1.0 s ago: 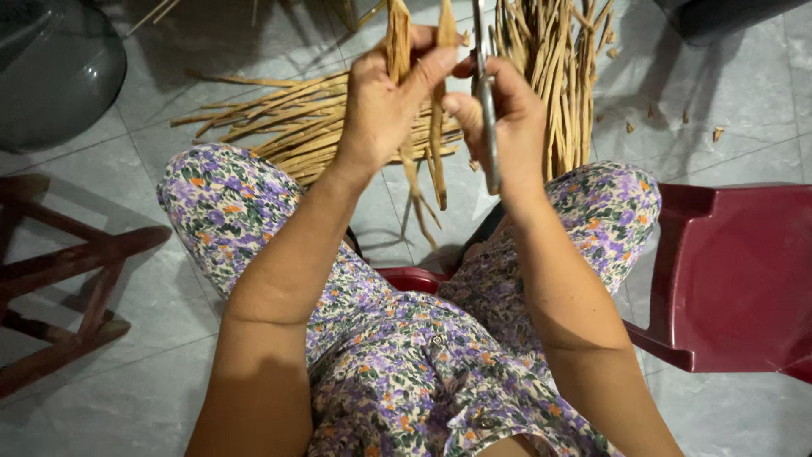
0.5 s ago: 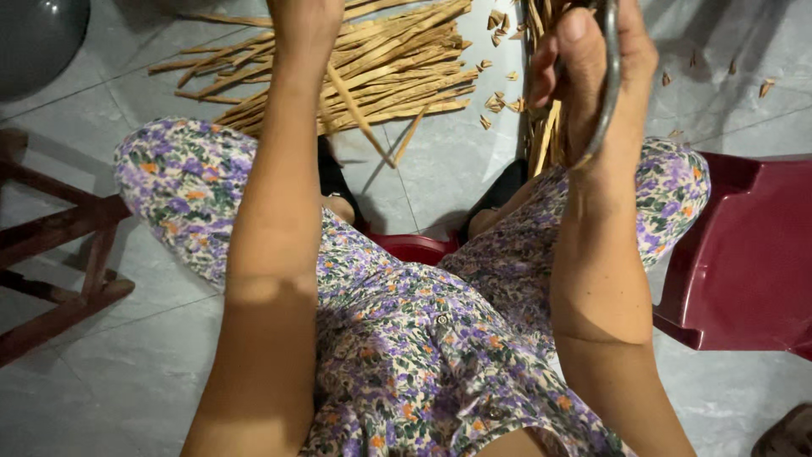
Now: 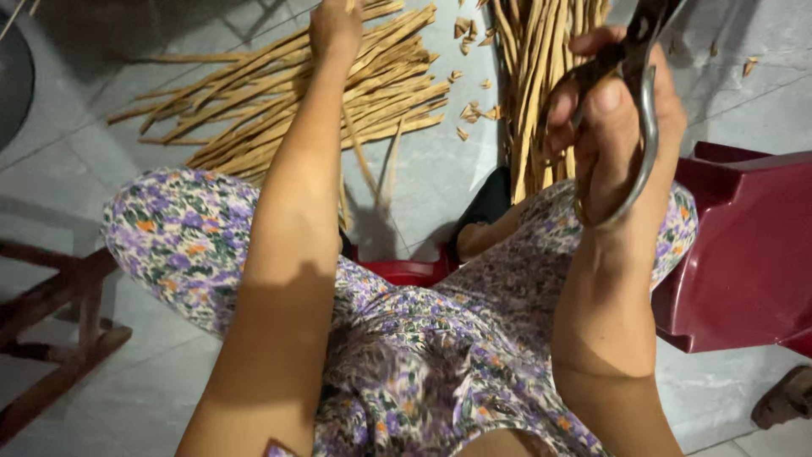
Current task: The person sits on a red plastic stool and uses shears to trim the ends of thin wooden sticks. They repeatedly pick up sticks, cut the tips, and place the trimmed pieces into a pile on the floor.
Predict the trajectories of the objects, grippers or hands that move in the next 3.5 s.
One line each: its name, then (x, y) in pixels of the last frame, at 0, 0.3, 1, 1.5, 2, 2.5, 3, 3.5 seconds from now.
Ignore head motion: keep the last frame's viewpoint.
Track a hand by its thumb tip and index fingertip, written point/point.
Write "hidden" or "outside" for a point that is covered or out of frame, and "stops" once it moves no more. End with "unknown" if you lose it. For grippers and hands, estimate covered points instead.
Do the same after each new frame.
metal shears: (628, 76) (635, 59) (632, 72) (613, 66) (617, 48) (662, 46) (601, 72) (500, 65)
bunch of thin tan sticks: (347, 58) (343, 53) (329, 69) (334, 61) (359, 58) (420, 108) (427, 128) (398, 107)
thin tan stick: hidden hidden hidden hidden (368, 2) (523, 51) (479, 118) (446, 73)
right hand: (615, 84)/(586, 54) (614, 88)/(591, 61) (604, 93)/(583, 63) (576, 93)/(568, 64) (571, 72)/(574, 39) (575, 48)/outside (505, 95)/(575, 26) (439, 125)/(508, 30)

